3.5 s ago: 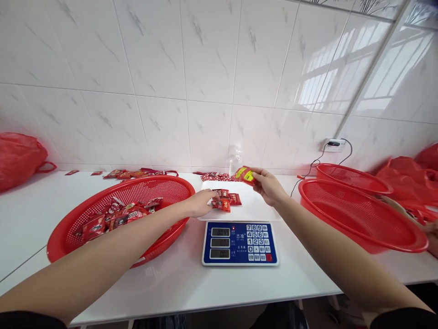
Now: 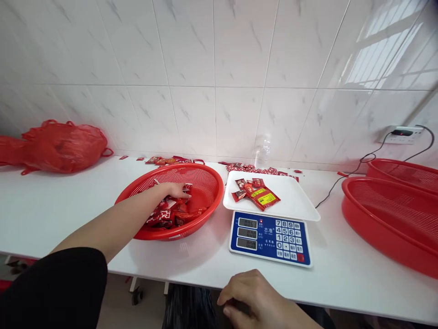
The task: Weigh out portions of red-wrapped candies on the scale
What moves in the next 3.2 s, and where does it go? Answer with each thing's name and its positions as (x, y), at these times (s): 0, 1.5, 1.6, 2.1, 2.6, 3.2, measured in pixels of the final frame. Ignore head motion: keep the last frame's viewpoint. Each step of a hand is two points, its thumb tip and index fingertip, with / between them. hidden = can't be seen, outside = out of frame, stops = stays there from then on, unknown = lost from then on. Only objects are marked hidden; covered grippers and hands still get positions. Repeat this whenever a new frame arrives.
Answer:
red packet with yellow label: (264, 197) (260, 201) (259, 201) (263, 195) (316, 176) hidden
handful of small red candies: (246, 188) (241, 186) (240, 186) (241, 182) (304, 154) hidden
right hand: (230, 311)/(216, 308) (236, 186)/(243, 176) (234, 188)/(238, 178) (236, 183)/(241, 183) (301, 150)/(304, 154) (337, 174)/(341, 174)

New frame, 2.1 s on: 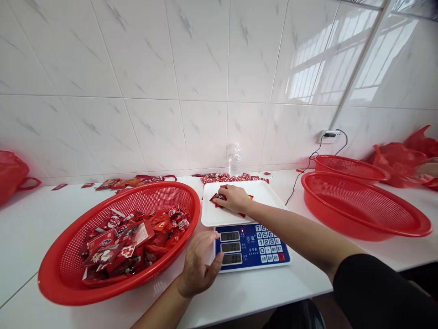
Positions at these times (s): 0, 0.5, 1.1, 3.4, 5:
red packet with yellow label: (243, 207) (284, 180) hidden hidden hidden
handful of small red candies: (220, 196) (271, 161) hidden hidden hidden
left hand: (216, 254)/(215, 237) (215, 247)/(215, 233) (217, 245)/(216, 230) (161, 233)/(167, 224) unknown
right hand: (214, 199)/(220, 197) (268, 159)/(271, 162) (298, 175)/(301, 175) (214, 307)/(204, 311) (215, 310)/(204, 316)

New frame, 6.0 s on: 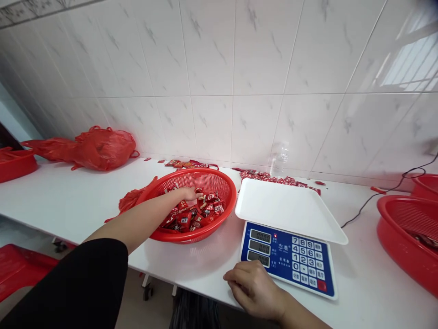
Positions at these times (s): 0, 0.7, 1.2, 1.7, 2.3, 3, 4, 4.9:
red candy with checkered edges: hidden hidden hidden (228, 180) (246, 206) stops
red and gold candy: hidden hidden hidden (236, 182) (258, 203) (258, 203) (258, 203) hidden
red patterned candy: hidden (218, 197) (211, 178) (237, 167) (286, 193) stops
pink and red snack packet: (187, 203) (187, 203) (187, 203) (187, 203) (188, 207) (188, 211) (239, 189) (273, 207)
right hand: (235, 286)/(226, 285) (234, 284)/(225, 282) (233, 284)/(225, 281) (235, 284)/(226, 281) (234, 283)/(226, 279) (233, 283)/(225, 280) (234, 282)/(225, 277) (233, 282)/(225, 276)

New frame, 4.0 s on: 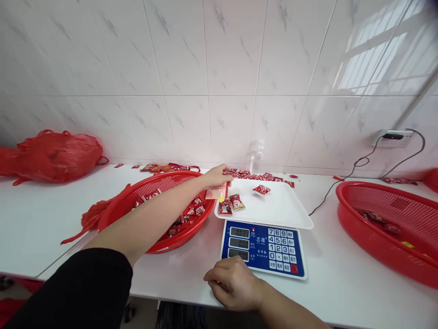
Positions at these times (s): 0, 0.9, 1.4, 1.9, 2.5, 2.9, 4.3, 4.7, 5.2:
red candy with checkered edges: (225, 208) (225, 208) (225, 208) (226, 193) stops
red patterned candy: (261, 190) (262, 190) (247, 187) stops
pink and red snack packet: (217, 192) (250, 205) stops
left hand: (232, 181)/(231, 173) (271, 196)/(266, 187) (243, 188)/(240, 179) (229, 189)/(238, 177) (260, 198)/(260, 188) (223, 172)/(222, 178) (209, 183)/(211, 180) (235, 191)/(237, 177) (222, 222)/(224, 209)
right hand: (215, 287)/(206, 284) (213, 287)/(206, 282) (213, 287)/(205, 283) (213, 287)/(204, 284) (214, 285)/(205, 281) (214, 288)/(205, 285) (213, 289)/(204, 286) (214, 287)/(206, 283) (233, 311)/(225, 306)

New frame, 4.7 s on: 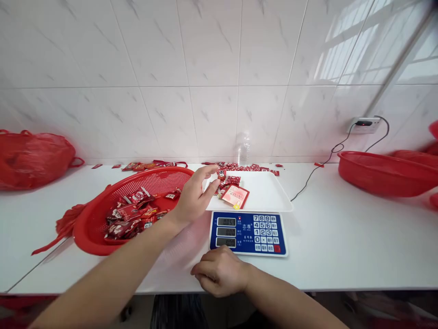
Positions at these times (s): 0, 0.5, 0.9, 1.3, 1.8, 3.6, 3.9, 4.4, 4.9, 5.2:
red candy with checkered edges: (212, 188) (212, 188) (212, 188) (212, 188) (212, 188) (212, 188) (212, 188) (217, 189) (326, 165) hidden
left hand: (216, 185)/(218, 171) (206, 216)/(208, 204) (203, 223)/(201, 203) (201, 221)/(202, 203) (202, 222)/(203, 205) (204, 222)/(208, 208) (203, 222)/(205, 208) (205, 225)/(207, 210) (207, 224)/(210, 210) (209, 224)/(212, 211)
right hand: (201, 279)/(193, 277) (219, 298)/(212, 294) (232, 210)/(232, 197) (244, 189)/(238, 183) (314, 176)/(318, 165) (317, 171)/(321, 171) (234, 178)/(236, 165) (215, 197)/(213, 189) (320, 165)/(324, 157) (315, 177)/(323, 166)

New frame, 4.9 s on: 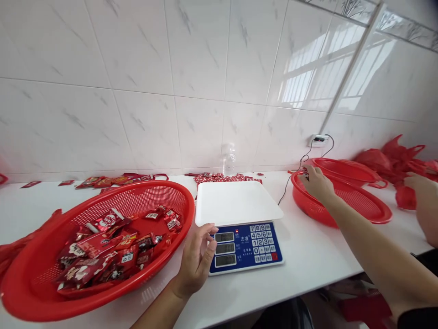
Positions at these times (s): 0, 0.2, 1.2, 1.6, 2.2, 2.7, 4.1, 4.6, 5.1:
handful of red candy packets: hidden hidden hidden hidden (164, 215) (198, 195) (226, 208) stops
right hand: (301, 174)/(303, 168) (298, 184)/(303, 175) (211, 307)/(197, 312) (208, 308)/(195, 311) (208, 306)/(196, 308) stops

